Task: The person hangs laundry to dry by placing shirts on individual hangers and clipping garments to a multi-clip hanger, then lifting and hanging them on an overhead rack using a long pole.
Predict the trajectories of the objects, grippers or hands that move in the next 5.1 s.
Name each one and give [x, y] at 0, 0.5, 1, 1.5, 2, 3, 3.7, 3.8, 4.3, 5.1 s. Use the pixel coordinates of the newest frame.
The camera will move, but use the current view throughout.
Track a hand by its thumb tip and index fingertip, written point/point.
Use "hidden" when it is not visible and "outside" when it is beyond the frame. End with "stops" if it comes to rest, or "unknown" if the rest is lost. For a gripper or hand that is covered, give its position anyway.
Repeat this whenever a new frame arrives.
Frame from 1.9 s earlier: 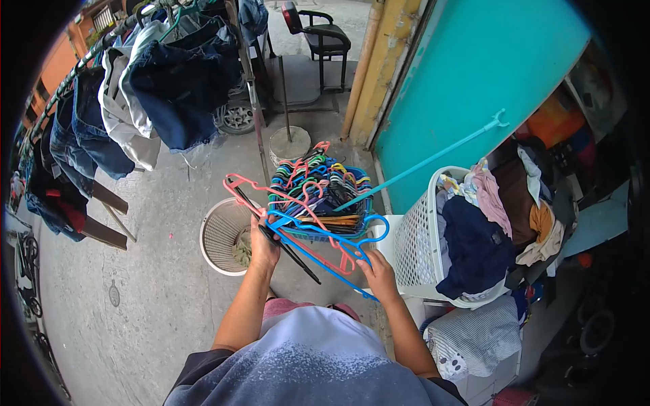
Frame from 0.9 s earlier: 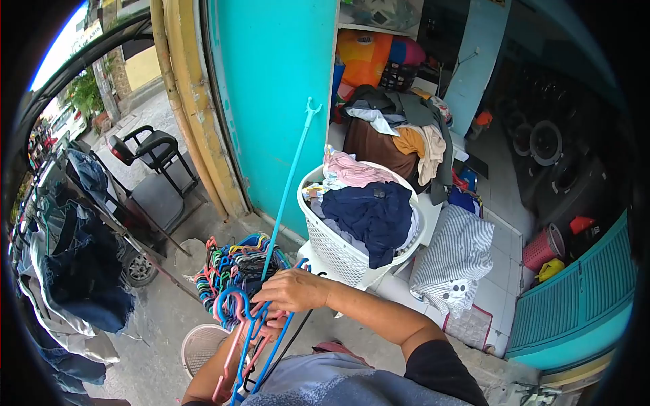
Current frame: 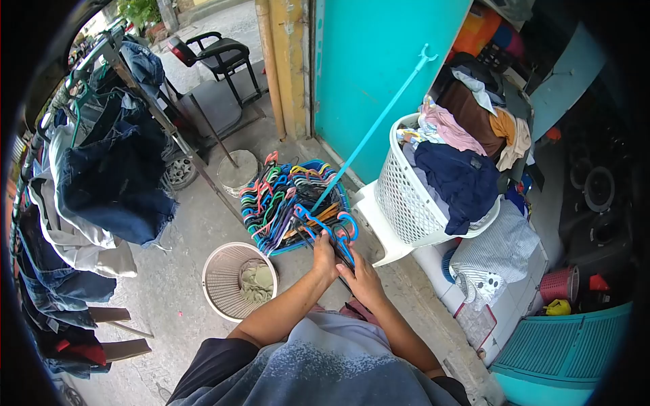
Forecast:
blue plastic hanger: [330, 235] [315, 240] [290, 192] [290, 203] hidden hidden hidden hidden hidden hidden
pink plastic hanger: [337, 240] [314, 234] [289, 188] [292, 198] hidden hidden hidden hidden hidden hidden
black plastic hanger: [325, 242] [312, 246] [289, 196] [290, 206] hidden hidden hidden hidden hidden hidden
pink camisole: [449, 128] [449, 128] [449, 128] [449, 128] [449, 128] [449, 128] [449, 128] [449, 128] [476, 115] [308, 239]
left hand: [326, 231]/[335, 232] [287, 265]/[289, 261] [274, 352]/[273, 352] [303, 364]/[300, 364] [304, 362]/[301, 363] [245, 222]/[248, 218] unknown
right hand: [338, 269]/[352, 249] [347, 246]/[344, 235] [317, 188]/[310, 181] [314, 200]/[315, 197] [320, 202]/[318, 197] [346, 234]/[344, 231] [491, 169]/[494, 162] [484, 152]/[486, 141] [504, 88]/[500, 89] [390, 127]/[397, 159]

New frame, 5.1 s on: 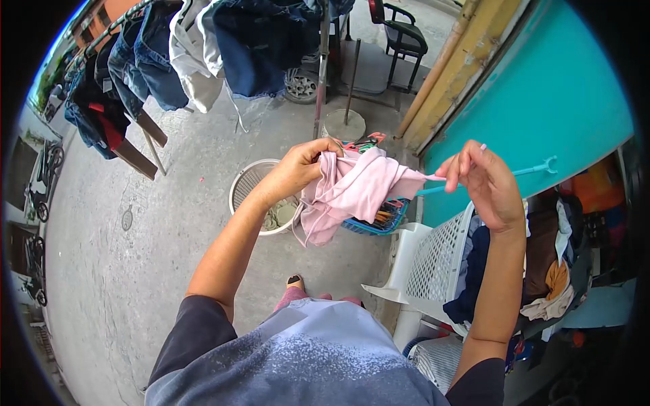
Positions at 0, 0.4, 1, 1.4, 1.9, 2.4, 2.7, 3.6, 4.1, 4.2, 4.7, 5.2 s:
pink camisole: [353, 190] [276, 176] [321, 186] [333, 203] [352, 201] [338, 240] [331, 146] [270, 247] [225, 276] [229, 282] [246, 297] [241, 293]
left hand: [339, 164]/[342, 160] [214, 155]/[223, 153] [289, 182]/[304, 180] [285, 196]/[277, 192] [289, 177]/[298, 171] [277, 186]/[284, 181] [233, 187]/[245, 184] [248, 267]/[250, 267] [249, 290]/[245, 290] [257, 292]/[253, 294] [274, 297]/[270, 301] [263, 298]/[260, 303]
right hand: [479, 143]/[467, 171] [377, 138]/[369, 149] [364, 122]/[357, 99] [433, 208]/[429, 193] [427, 211]/[424, 198] [411, 210]/[404, 204] [434, 185]/[424, 178] [254, 285]/[248, 263] [276, 225]/[275, 220] [280, 219]/[279, 211] [287, 210]/[288, 200] [274, 215]/[277, 214]

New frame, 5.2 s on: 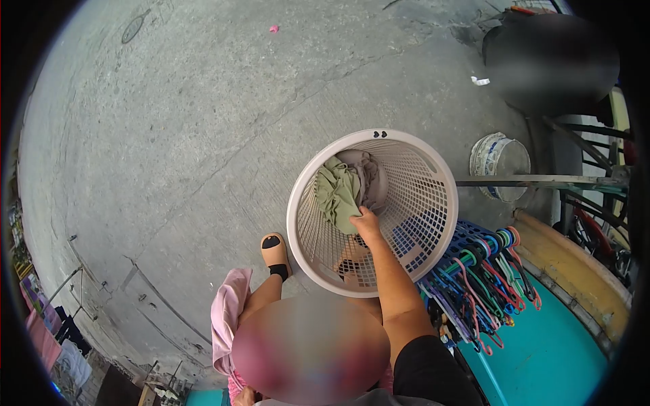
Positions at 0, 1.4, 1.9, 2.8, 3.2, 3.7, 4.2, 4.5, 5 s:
pink camisole: [227, 320] outside outside hidden hidden hidden hidden hidden outside
olive green camisole: [338, 193] hidden outside stops
brown camisole: [368, 178] outside outside stops
white multi-clip hanger: hidden hidden hidden hidden [533, 399] [538, 398] outside outside outside
left hand: [265, 381]/[258, 383] outside outside outside outside outside outside outside outside

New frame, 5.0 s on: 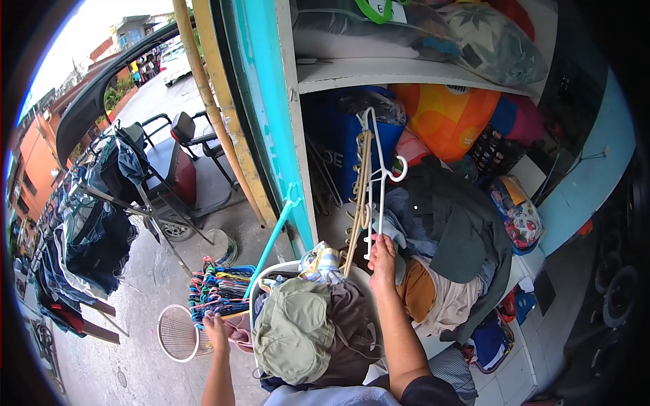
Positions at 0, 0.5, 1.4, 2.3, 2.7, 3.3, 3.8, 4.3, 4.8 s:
pink camisole: [240, 331] [250, 315] [297, 321] [243, 332] [264, 297] [268, 273] [297, 277] [333, 261] [308, 269]
beige multi-clip hanger: [359, 201] [362, 240] [315, 249] [211, 255] [242, 232] [280, 153] [302, 159] stops
white multi-clip hanger: [378, 183] [374, 210] [440, 223] hidden hidden hidden hidden hidden hidden
left hand: [215, 313]/[215, 316] [354, 307]/[340, 285] [289, 289]/[295, 289] [182, 285]/[187, 286] [219, 206]/[228, 210] [248, 164]/[267, 152] [314, 206]/[323, 184] [370, 212]/[358, 199] [383, 219]/[363, 208]
right hand: [380, 234]/[373, 239] [369, 311]/[363, 311] [428, 288]/[420, 285] [314, 204]/[309, 197] [321, 222]/[327, 221] [348, 150]/[364, 154] [415, 179]/[420, 171] [406, 168]/[403, 155] [386, 196]/[389, 188]

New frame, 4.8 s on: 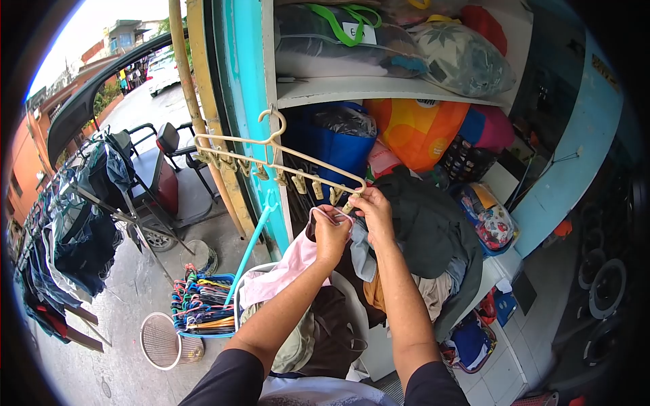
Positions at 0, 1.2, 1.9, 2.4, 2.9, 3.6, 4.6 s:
pink camisole: [284, 269] [301, 278] [297, 275] [300, 275] [289, 278] stops
olive green camisole: [289, 340] [289, 340] [289, 340] [289, 340] [289, 340] [289, 340] [221, 288]
beige multi-clip hanger: [279, 162] [264, 163] [254, 163] [256, 164] [254, 170] stops
left hand: [351, 218]/[333, 210] [306, 218]/[299, 219] [280, 214]/[290, 211] [290, 215]/[307, 217] [262, 267]/[263, 260] [243, 368]/[242, 362] [133, 317]/[113, 271]
right hand: [352, 197]/[355, 191] [309, 198]/[316, 176] [299, 207]/[295, 195] [302, 202]/[300, 194] [313, 285]/[299, 272] [304, 324]/[293, 320] [302, 176]/[291, 169]

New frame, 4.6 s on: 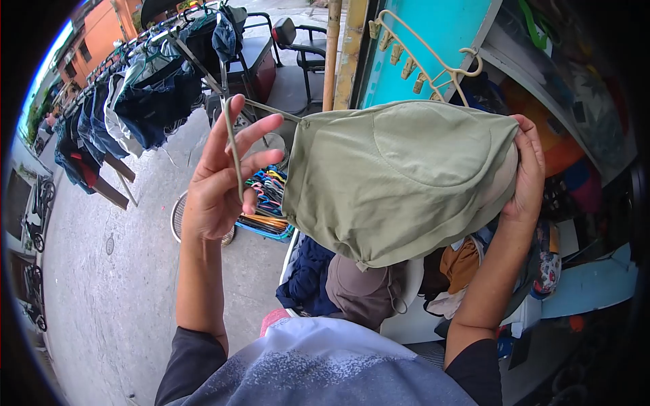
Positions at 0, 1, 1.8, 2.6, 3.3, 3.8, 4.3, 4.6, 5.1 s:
olive green camisole: [396, 181] [308, 244] [276, 248] [238, 242] [110, 157] [232, 332] [226, 180] [343, 213] [368, 205]
beige multi-clip hanger: [427, 63] [427, 63] [427, 63] [427, 63] [427, 63] [427, 63] [427, 63] [427, 63] [451, 82]
left hand: [245, 167]/[239, 100] [214, 258]/[204, 230] [193, 279]/[178, 275] [181, 292]/[135, 261] [136, 270]/[141, 270] [127, 292]/[131, 294] [117, 179]/[141, 149] [318, 86]/[342, 90] [420, 103]/[417, 100]
right hand: [520, 127]/[512, 115] [373, 217]/[369, 220] [317, 188]/[326, 177] [298, 183]/[300, 159] [188, 207]/[190, 203] [223, 225]/[211, 220] [249, 186]/[267, 104] [343, 134]/[353, 91] [442, 118]/[458, 102]

